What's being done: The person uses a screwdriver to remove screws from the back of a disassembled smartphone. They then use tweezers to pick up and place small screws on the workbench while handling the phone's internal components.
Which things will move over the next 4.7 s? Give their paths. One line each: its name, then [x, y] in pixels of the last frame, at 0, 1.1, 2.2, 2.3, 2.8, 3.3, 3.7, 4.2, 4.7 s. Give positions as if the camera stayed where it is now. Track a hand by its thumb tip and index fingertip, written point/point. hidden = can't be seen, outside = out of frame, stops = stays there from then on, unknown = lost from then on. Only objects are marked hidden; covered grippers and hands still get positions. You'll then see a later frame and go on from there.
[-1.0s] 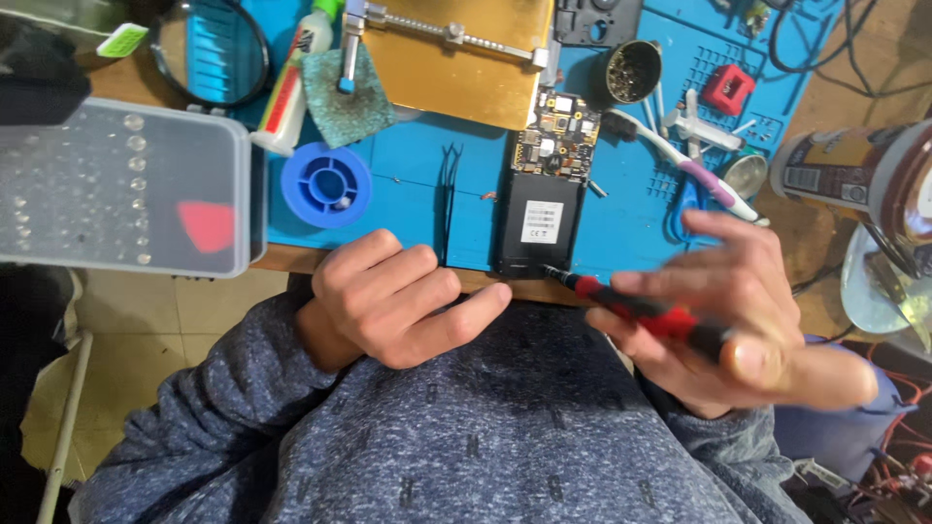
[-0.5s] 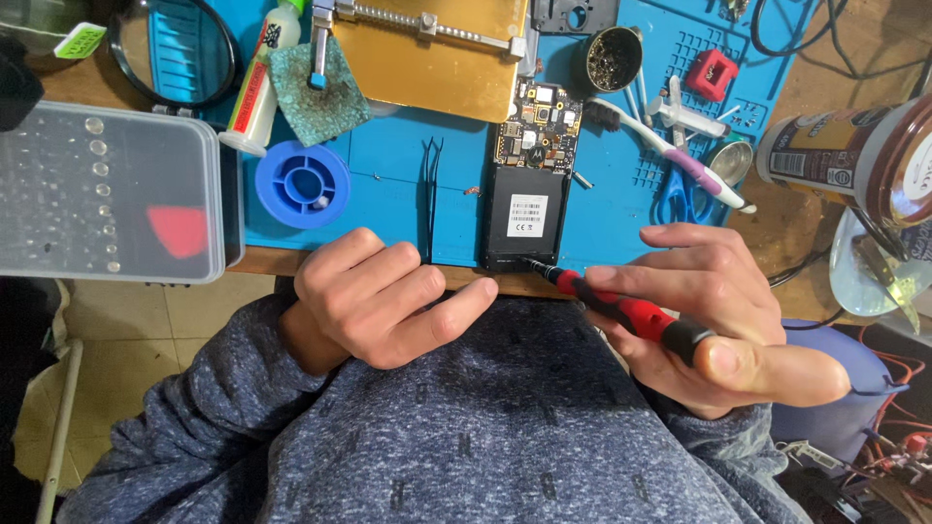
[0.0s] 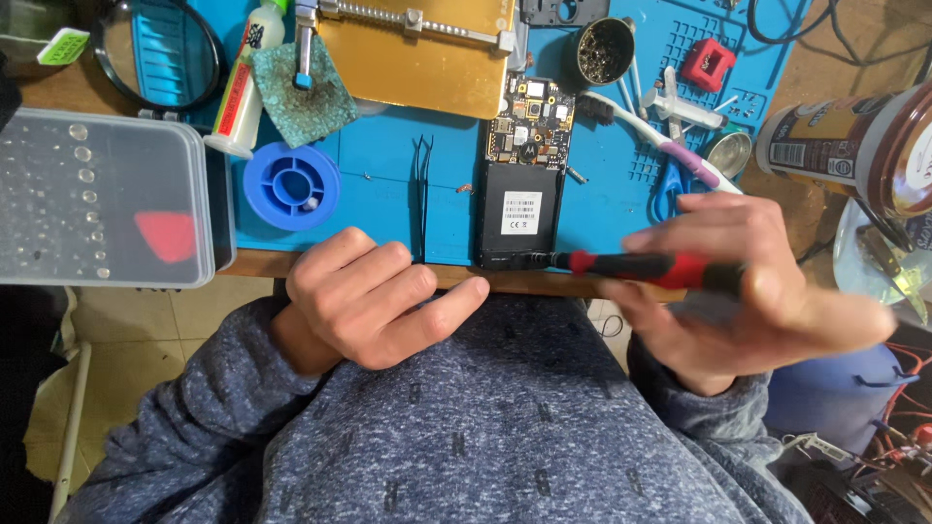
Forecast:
red and black screwdriver: [633, 266] [725, 232] [733, 315] [755, 310] [745, 315] [763, 303] [739, 314] [751, 303] [731, 309]
black curved tweezers: [421, 199] [444, 203] [513, 143] stops
left hand: [460, 278]/[483, 280] [453, 259]/[465, 247] [596, 245]/[593, 236] [600, 249]/[597, 240] [596, 253]/[599, 245] [593, 246]/[594, 247] [588, 237]/[589, 244] [587, 234]/[585, 243] [585, 228]/[584, 240]
right hand: [625, 291]/[749, 265] [746, 259]/[833, 243] [806, 356]/[885, 310] [829, 348]/[846, 298] [819, 357]/[887, 300] [837, 344]/[835, 292] [809, 365]/[882, 306] [822, 350]/[832, 289] [797, 350]/[881, 298]

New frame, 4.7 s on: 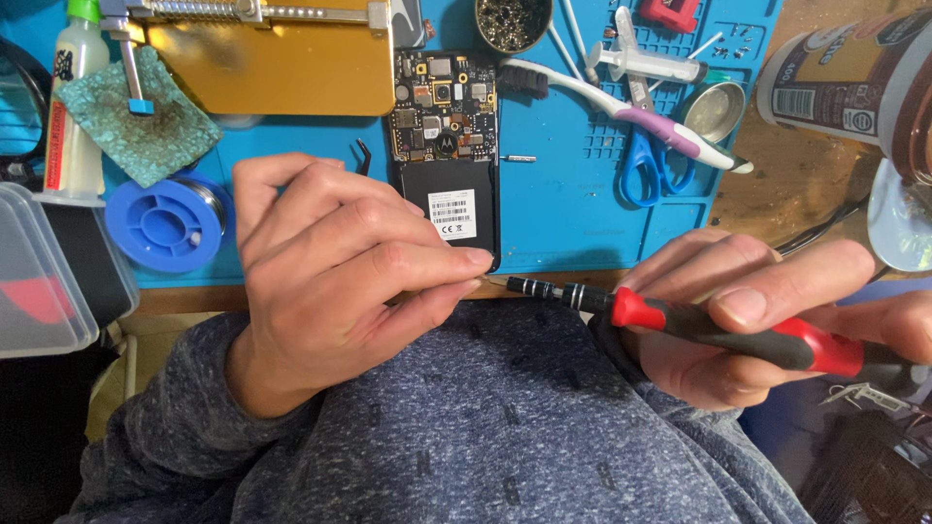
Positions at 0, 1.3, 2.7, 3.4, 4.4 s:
red and black screwdriver: [690, 322] [579, 320] [430, 423] [394, 400] [363, 400]
left hand: [480, 251]/[483, 265] [389, 298]/[386, 290] [424, 433]/[375, 379] [418, 421]/[406, 468] [407, 445]/[326, 480]
right hand: [770, 373]/[878, 315] [583, 337]/[703, 331] [423, 449]/[458, 491] [512, 499]/[557, 445] [558, 268]/[590, 215]

